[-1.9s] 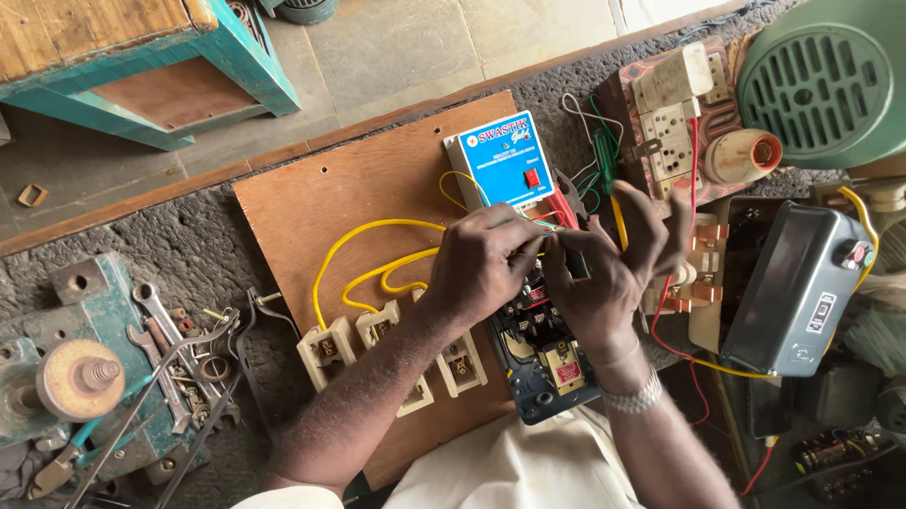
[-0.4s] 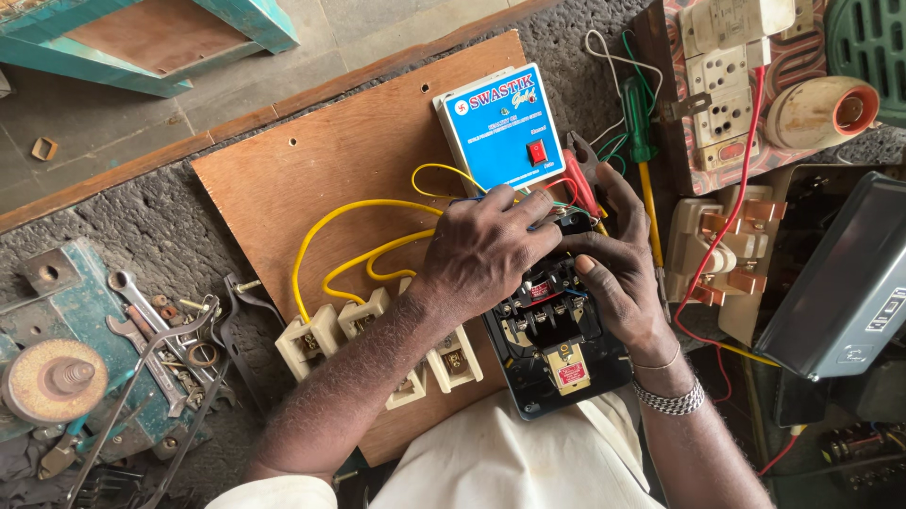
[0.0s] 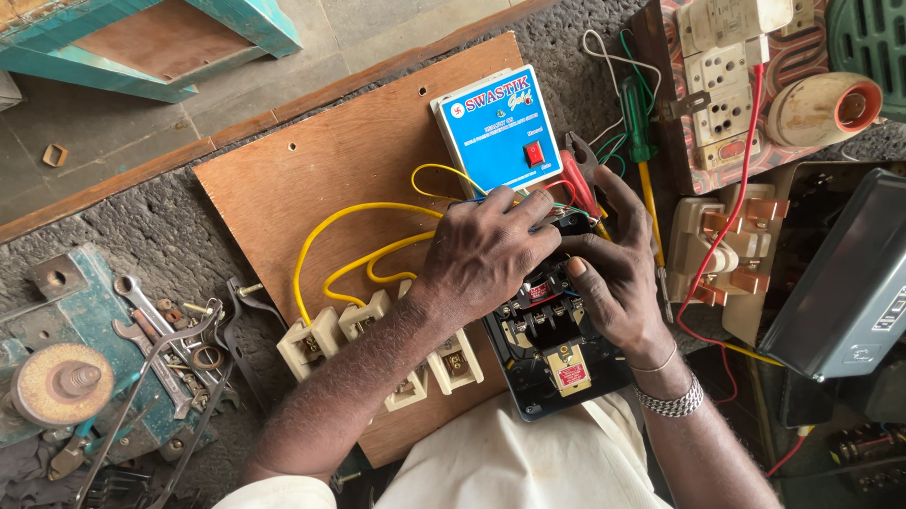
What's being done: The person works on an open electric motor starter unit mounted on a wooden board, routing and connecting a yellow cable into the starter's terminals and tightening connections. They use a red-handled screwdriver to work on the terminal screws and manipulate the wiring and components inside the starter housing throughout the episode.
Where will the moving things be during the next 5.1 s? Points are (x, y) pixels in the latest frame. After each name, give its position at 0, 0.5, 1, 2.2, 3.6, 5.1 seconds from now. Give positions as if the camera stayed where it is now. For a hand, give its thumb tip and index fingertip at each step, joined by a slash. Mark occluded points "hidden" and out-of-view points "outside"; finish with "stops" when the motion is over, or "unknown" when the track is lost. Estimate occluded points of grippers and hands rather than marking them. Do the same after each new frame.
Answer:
red-handled screwdriver: (589, 208) (589, 208) (589, 208) (589, 208) (590, 165) (609, 321)
thin green wire: (563, 208) (587, 202) (591, 196) (599, 185) (595, 180) hidden
left hand: (538, 238)/(529, 243) (547, 224)/(530, 228) (552, 228)/(536, 227) (566, 218)/(556, 223) (565, 218)/(542, 229) (500, 264)/(483, 268)
right hand: (568, 265)/(555, 243) (590, 244)/(576, 223) (588, 232)/(576, 212) (611, 214)/(601, 200) (592, 138)/(619, 129) (575, 351)/(675, 370)

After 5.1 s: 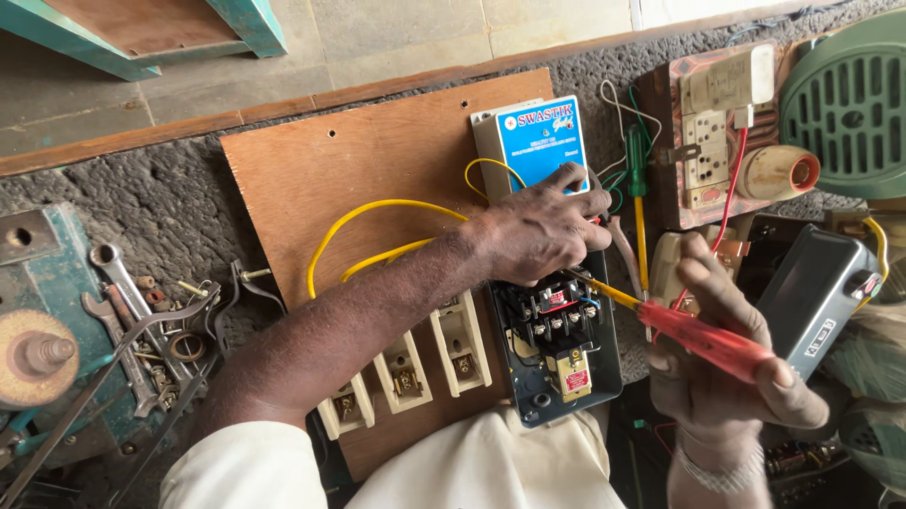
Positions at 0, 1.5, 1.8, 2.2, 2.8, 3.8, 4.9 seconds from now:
red-handled screwdriver: (655, 314) (654, 325) (653, 330) (648, 333) (680, 335) (702, 347) outside
left hand: (555, 259)/(538, 262) (545, 258)/(545, 262) (542, 261)/(543, 265) (546, 262)/(544, 268) (548, 261)/(547, 270) (555, 260)/(552, 270) (642, 308)/(672, 294)
right hand: (659, 325)/(776, 327) (647, 327)/(787, 351) (644, 338)/(783, 371) (652, 348)/(731, 353) (674, 350)/(781, 379) (696, 361)/(809, 379) outside/(882, 448)

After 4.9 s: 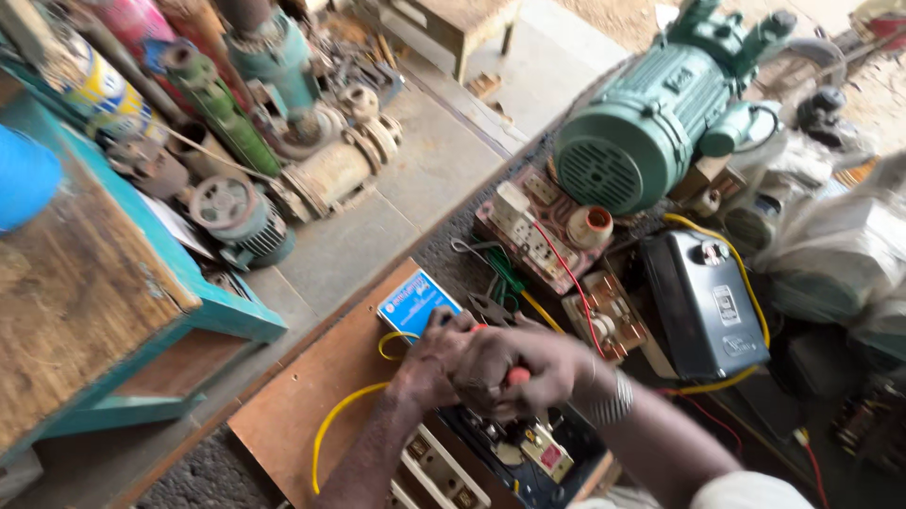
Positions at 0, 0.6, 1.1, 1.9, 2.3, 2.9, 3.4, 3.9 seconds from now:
red-handled screwdriver: (515, 378) (455, 374) (441, 367) (417, 375) (418, 376) (437, 393) (485, 320) (472, 338)
left hand: (484, 378)/(493, 359) (444, 373)/(450, 376) (443, 375)/(447, 378) (441, 378)/(445, 376) (440, 374)/(440, 377) (443, 370)/(447, 376) (449, 365)/(445, 377) (367, 324)/(368, 316)
right hand: (499, 401)/(517, 391) (460, 378)/(479, 384) (483, 351)/(489, 369) (459, 361)/(471, 381) (461, 352)/(480, 371) (465, 393)/(457, 381) (476, 316)/(487, 299) (455, 385)/(449, 367)

